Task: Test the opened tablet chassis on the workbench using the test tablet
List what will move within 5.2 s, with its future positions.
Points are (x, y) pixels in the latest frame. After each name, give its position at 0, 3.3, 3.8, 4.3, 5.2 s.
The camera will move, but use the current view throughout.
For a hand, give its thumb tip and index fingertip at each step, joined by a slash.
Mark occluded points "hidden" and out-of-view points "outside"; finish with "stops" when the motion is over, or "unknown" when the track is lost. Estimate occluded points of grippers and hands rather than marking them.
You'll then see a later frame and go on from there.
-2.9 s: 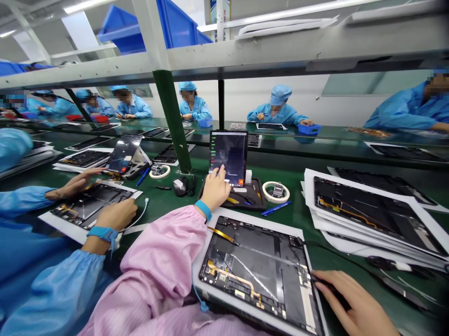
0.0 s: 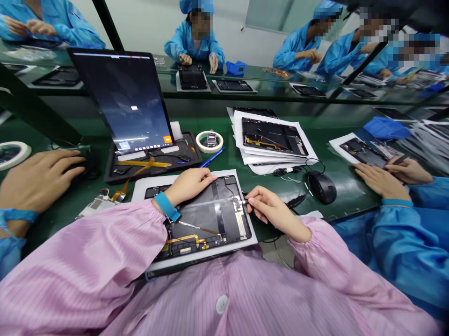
black cable with straight plug: (254, 204) (254, 204) (254, 204) (254, 204) (281, 191)
left hand: (216, 176)/(209, 183) (212, 174)/(204, 175) (213, 174)/(204, 173) (217, 173)/(202, 181) (218, 181)/(201, 186)

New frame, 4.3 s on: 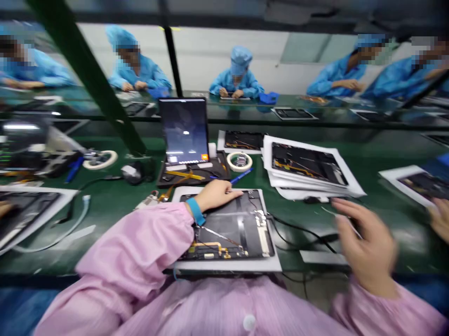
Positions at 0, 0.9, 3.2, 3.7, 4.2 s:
black cable with straight plug: (278, 231) (310, 220) (272, 225) stops

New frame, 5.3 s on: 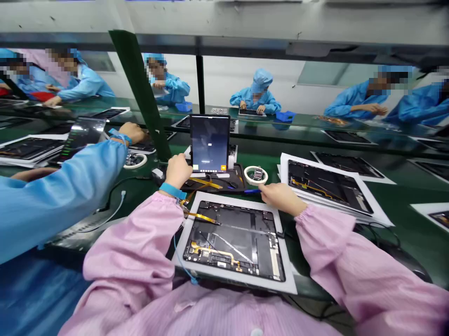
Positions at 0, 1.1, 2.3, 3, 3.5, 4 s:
opened black tablet chassis: (235, 239) (235, 239) (235, 239) (232, 234) (261, 161) (251, 143)
white foam sheet: (235, 243) (235, 243) (235, 243) (231, 238) (255, 163) (252, 146)
blue pen: (254, 191) (302, 227) (261, 190) stops
orange flex ribbon cable: (202, 217) (202, 217) (192, 197) (197, 187) (200, 180) (215, 191)
left hand: (192, 166)/(190, 158) (221, 230)/(215, 224) (214, 223)/(217, 228) (223, 200)/(218, 203) (208, 169)/(205, 173) (220, 186)/(219, 190)
right hand: (265, 192)/(263, 191) (276, 223)/(279, 227) (264, 176)/(258, 170) (243, 208)/(248, 208) (289, 161)/(289, 165) (278, 130)/(279, 131)

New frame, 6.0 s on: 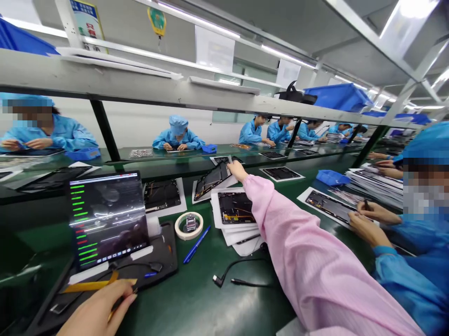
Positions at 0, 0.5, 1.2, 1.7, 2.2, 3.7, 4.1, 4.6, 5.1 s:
opened black tablet chassis: (213, 177) (218, 202) (203, 292) (200, 298) outside outside stops
white foam sheet: (214, 184) (222, 217) (210, 316) (203, 323) outside outside stops
orange flex ribbon cable: hidden (107, 276) (72, 291) (73, 288) (103, 296) (62, 335) outside outside (62, 330)
right hand: (225, 164)/(227, 164) (256, 204)/(251, 202) (237, 291)/(233, 283) (233, 302)/(231, 288) (218, 310)/(219, 298) outside outside outside (137, 333)/outside

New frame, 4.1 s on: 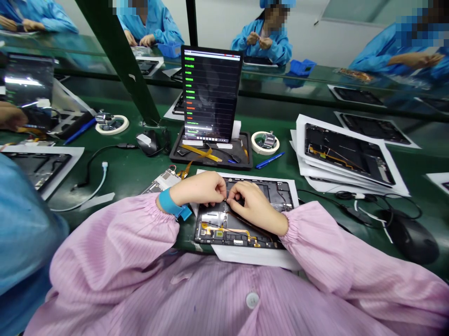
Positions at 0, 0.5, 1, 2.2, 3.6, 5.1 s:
opened black tablet chassis: (244, 215) (244, 215) (244, 215) (252, 218) (262, 224) (262, 224)
white foam sheet: (248, 222) (248, 222) (248, 222) (252, 224) (266, 230) (266, 230)
black cable with angled plug: (307, 191) (307, 191) (307, 191) (314, 196) (306, 213) (311, 219)
left hand: (219, 199)/(223, 201) (225, 202)/(223, 203) (231, 198)/(229, 195) (269, 183)/(257, 184) (277, 184)/(263, 187) (276, 186)/(263, 188)
right hand: (230, 200)/(231, 201) (231, 200)/(232, 201) (232, 191)/(234, 196) (326, 207)/(321, 203) (309, 226)/(299, 221) (311, 227)/(300, 220)

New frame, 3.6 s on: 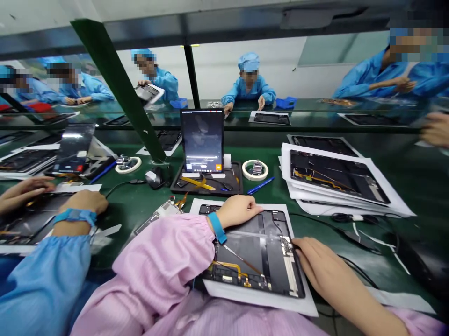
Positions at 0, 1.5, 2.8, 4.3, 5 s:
black cable with angled plug: (296, 238) (301, 245) (295, 239) (303, 244) (305, 253)
left hand: (264, 209)/(253, 213) (264, 211)/(254, 214) (191, 167)/(192, 157) (264, 210)/(255, 214) (262, 212)/(252, 218)
right hand: (300, 253)/(291, 248) (302, 253)/(292, 246) (300, 254)/(294, 241) (304, 255)/(293, 247) (321, 238)/(306, 217)

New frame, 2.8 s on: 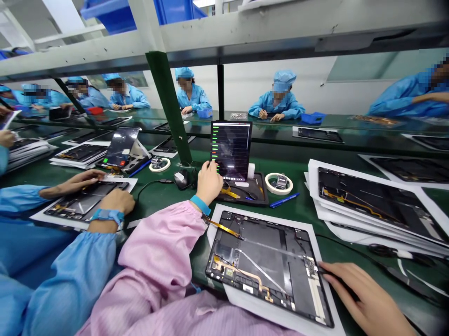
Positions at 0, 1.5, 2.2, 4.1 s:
black cable with angled plug: (323, 263) (335, 270) (336, 280) (336, 280)
left hand: (216, 174)/(218, 164) (288, 226)/(277, 229) stops
right hand: (328, 282)/(321, 266) (335, 283)/(320, 272) (356, 267)/(337, 241) unknown

